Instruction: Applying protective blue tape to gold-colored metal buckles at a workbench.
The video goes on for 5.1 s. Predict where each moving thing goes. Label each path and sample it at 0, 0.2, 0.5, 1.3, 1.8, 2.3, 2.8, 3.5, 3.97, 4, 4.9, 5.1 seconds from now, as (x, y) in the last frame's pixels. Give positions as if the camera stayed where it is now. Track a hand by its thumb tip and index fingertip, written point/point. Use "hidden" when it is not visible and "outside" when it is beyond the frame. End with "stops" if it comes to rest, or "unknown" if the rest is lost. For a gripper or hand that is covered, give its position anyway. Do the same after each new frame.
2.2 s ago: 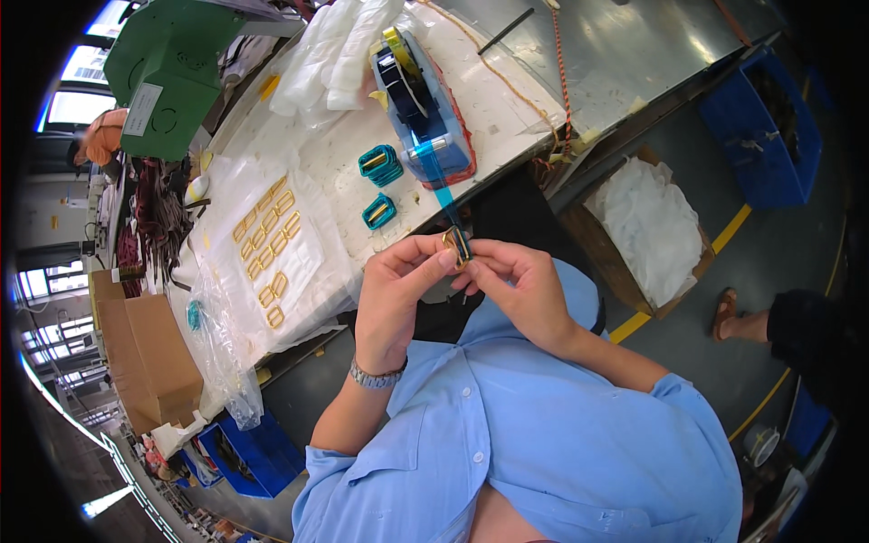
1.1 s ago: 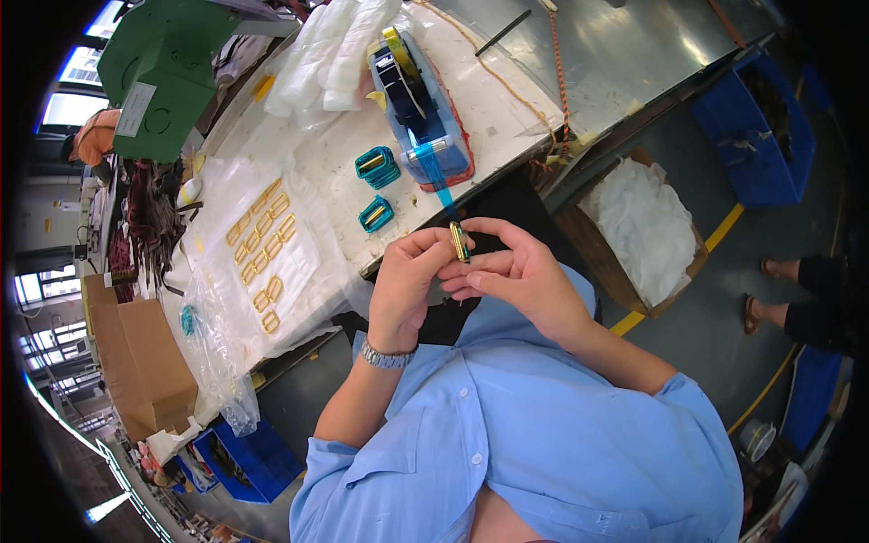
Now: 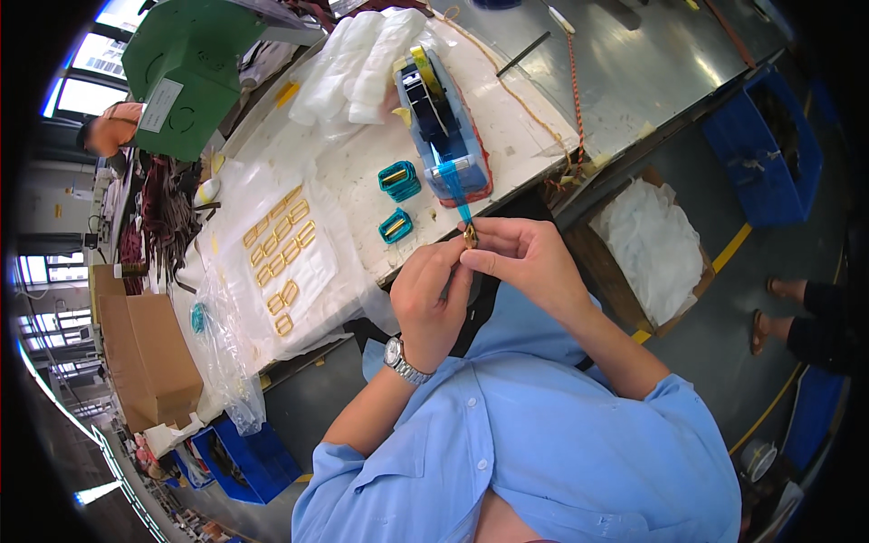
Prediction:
gold metal buckle: (470, 235) (468, 227) (462, 213) (453, 207) (452, 206) (448, 207) (454, 210) (460, 199) (472, 256) (474, 259) (394, 225) (394, 222)
blue protective tape strip: (462, 205) (461, 203) (455, 188) (451, 177) (450, 180) (446, 177) (446, 177) (448, 172) (440, 161) stops
left hand: (467, 261)/(464, 244) (464, 251)/(465, 241) (452, 213)/(455, 217) (444, 199)/(444, 216) (445, 213)/(429, 229) (439, 213)/(425, 227) (446, 205)/(437, 226) (442, 227)/(451, 197) (461, 275)/(466, 247) (458, 281)/(465, 253) (399, 239)/(385, 215) (398, 237)/(386, 213)
right hand: (467, 258)/(457, 227) (467, 244)/(458, 230) (469, 235)/(456, 227) (453, 233)/(445, 189) (453, 235)/(444, 184) (442, 238)/(431, 193) (442, 233)/(442, 202) (445, 213)/(442, 205) (489, 240)/(474, 247) (493, 239)/(472, 251) (463, 264)/(450, 266) (478, 251)/(463, 250)

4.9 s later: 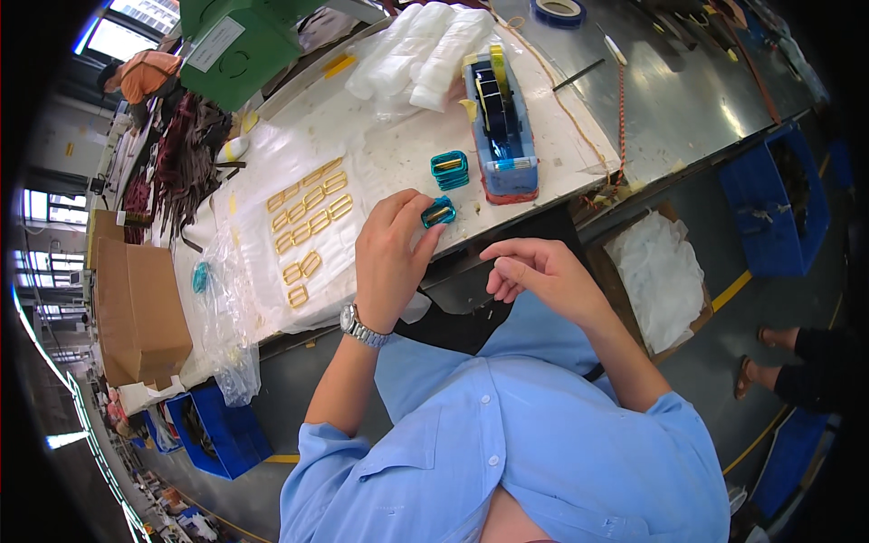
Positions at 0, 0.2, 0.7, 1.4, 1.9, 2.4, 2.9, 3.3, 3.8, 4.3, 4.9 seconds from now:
gold metal buckle: (310, 265) (310, 265) (310, 265) (310, 265) (310, 265) (304, 249) (508, 269) stops
blue protective tape strip: (504, 157) (504, 157) (497, 150) (504, 222) (525, 219) (514, 223) (508, 222) (509, 221) (507, 219) stops
left hand: (436, 227)/(428, 201) (434, 226)/(427, 200) (478, 138)/(486, 123) (468, 126)/(476, 88) (295, 283)/(291, 281) (303, 262)/(302, 258) (505, 281)/(508, 276) (504, 270)/(506, 269) (507, 267)/(511, 259) (509, 273)/(511, 266) (506, 256)/(517, 261)
right hand: (499, 261)/(482, 261) (517, 250)/(501, 247) (501, 148)/(505, 149) (513, 267)/(508, 271) (532, 265)/(527, 264) (524, 276)/(517, 269) (523, 281)/(516, 259) (521, 282)/(512, 261) (521, 281)/(507, 263) (523, 265)/(508, 272) (526, 269)/(507, 273)

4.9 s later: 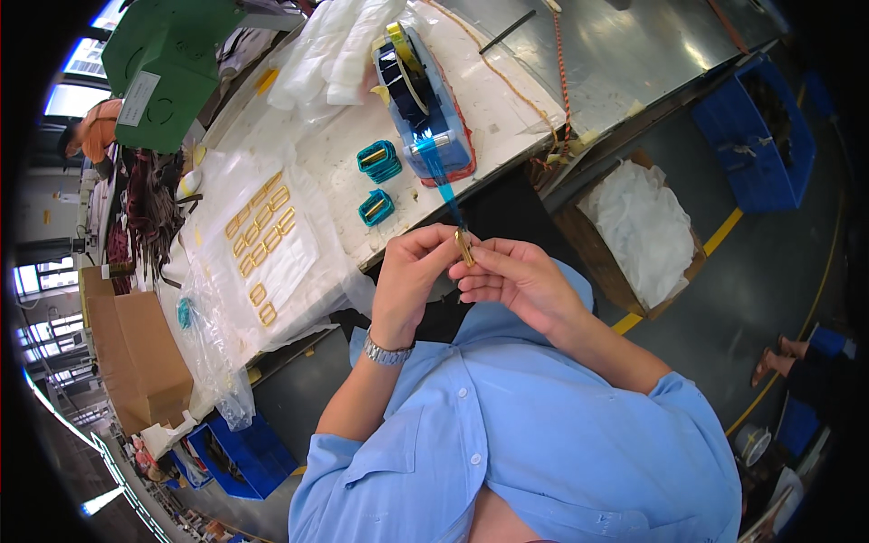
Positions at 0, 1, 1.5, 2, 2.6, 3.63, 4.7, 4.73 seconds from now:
gold metal buckle: (464, 247) (457, 214) (452, 208) (443, 193) (438, 184) (451, 237) (373, 200) (371, 200)
blue protective tape strip: (448, 197) (446, 181) (444, 181) (435, 162) (430, 153) (424, 138) stops
left hand: (458, 237)/(472, 240) (449, 218)/(457, 225) (449, 232)/(448, 215) (440, 184)/(440, 202) (420, 163)/(420, 185) (446, 258)/(441, 229) (376, 215)/(364, 189) (373, 213)/(362, 188)
right hand: (481, 247)/(462, 254) (456, 235)/(448, 189) (453, 226)/(445, 198) (454, 231)/(442, 195) (439, 206)/(426, 169) (464, 221)/(451, 233) (475, 179)/(459, 176) (476, 159)/(464, 155)

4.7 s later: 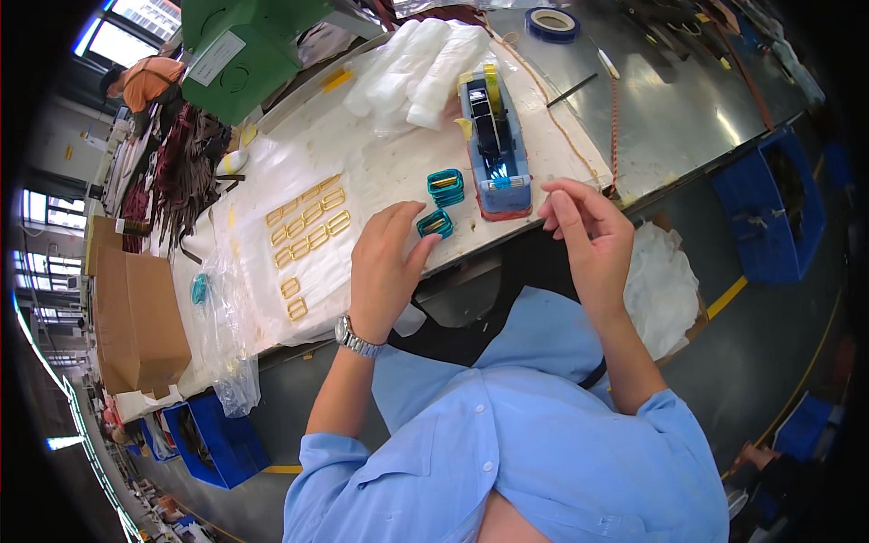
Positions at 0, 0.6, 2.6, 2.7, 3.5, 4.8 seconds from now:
gold metal buckle: (296, 310) (296, 310) (499, 279) (500, 278) (501, 278) (500, 252)
blue protective tape strip: (500, 178) (510, 195) (503, 233) (503, 233) (502, 231) (501, 216)
left hand: (430, 235)/(425, 209) (483, 137)/(489, 115) (497, 286)/(499, 286) (497, 285)/(498, 286) (489, 267)/(498, 262) (493, 251)/(501, 252)
right hand: (540, 206)/(528, 200) (514, 211)/(516, 215) (509, 295)/(497, 275) (509, 295)/(497, 275) (519, 280)/(497, 283) (499, 278)/(498, 223)

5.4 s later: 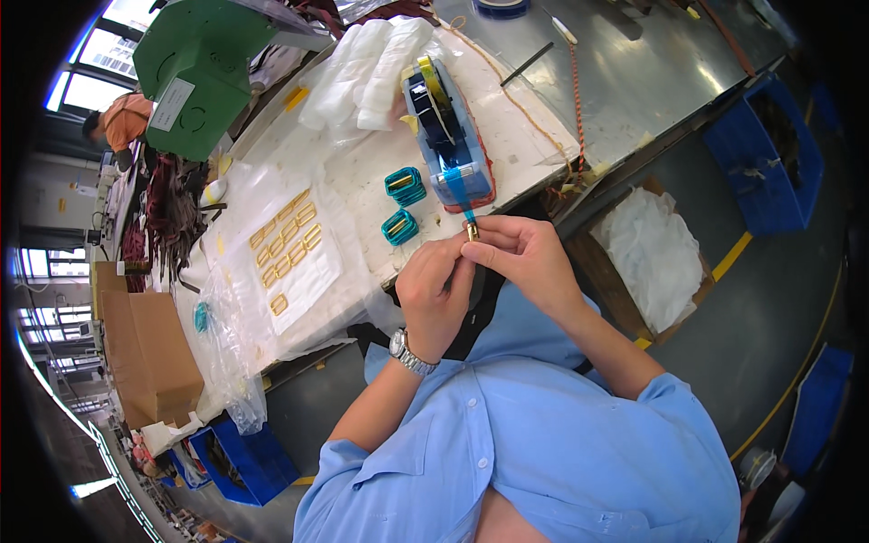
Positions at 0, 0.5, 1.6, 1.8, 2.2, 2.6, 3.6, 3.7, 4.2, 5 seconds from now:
gold metal buckle: (472, 232) (462, 215) (455, 201) (478, 230) (465, 272) (410, 233) (398, 216) (398, 214) (391, 217) (391, 217)
blue protective tape strip: (464, 205) (454, 185) (449, 178) (453, 169) (453, 169) (453, 169) (453, 169) (453, 169) (454, 163) (471, 242)
left hand: (466, 252)/(466, 239) (457, 208)/(457, 225) (443, 188)/(448, 201) (463, 214)/(466, 230) (459, 268)/(462, 272) (415, 259)/(401, 231) (405, 234)/(392, 204) (403, 233)/(391, 202) (382, 217)/(373, 187) (431, 231)/(440, 219)
right hand: (468, 251)/(461, 222) (468, 243)/(458, 211) (454, 217)/(451, 205) (474, 245)/(474, 222) (464, 299)/(459, 243) (453, 292)/(444, 227) (503, 209)/(490, 179) (502, 205)/(491, 174) (455, 163)/(468, 160) (489, 292)/(484, 299)

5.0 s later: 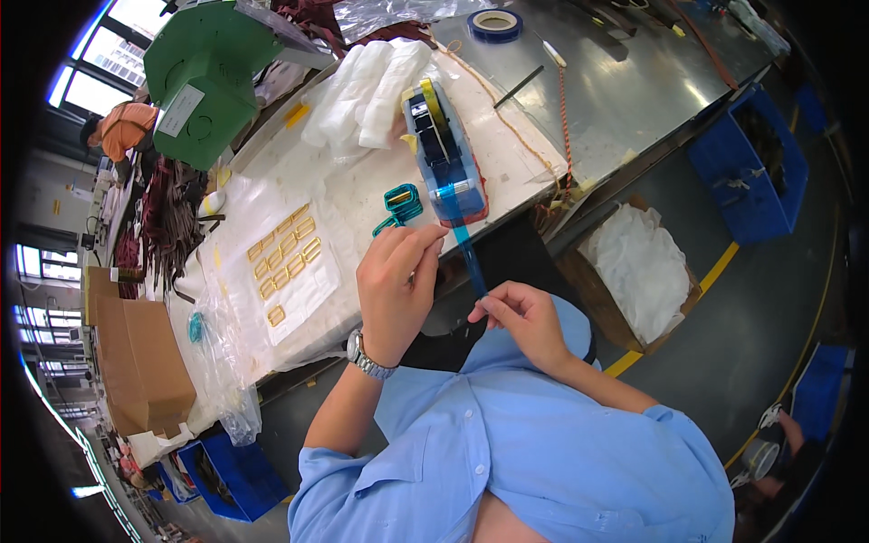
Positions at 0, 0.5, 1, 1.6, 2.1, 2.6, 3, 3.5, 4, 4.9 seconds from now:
gold metal buckle: (276, 315) (276, 315) (264, 295) (473, 300) (478, 292) (477, 288) (478, 290) (476, 271) (474, 263) (464, 243)
blue protective tape strip: (468, 255) (487, 241) (476, 252) (464, 248) (463, 244) (463, 242) (462, 241) (462, 233) (464, 232) (456, 214)
left hand: (432, 243)/(441, 231) (276, 311)/(272, 311) (261, 303)/(262, 303) (468, 306)/(469, 301) (472, 295)/(475, 290) (467, 285)/(473, 284) (473, 282)/(481, 284) (473, 273)/(485, 281) (468, 271)/(477, 279) (456, 238)/(461, 249)
right hand: (485, 303)/(480, 309) (498, 295)/(493, 302) (490, 302)/(481, 301) (488, 310)/(474, 298) (484, 312)/(470, 297) (489, 287)/(470, 296) (491, 290)/(471, 294) (476, 292)/(475, 257) (471, 281)/(465, 250) (469, 275)/(462, 257)

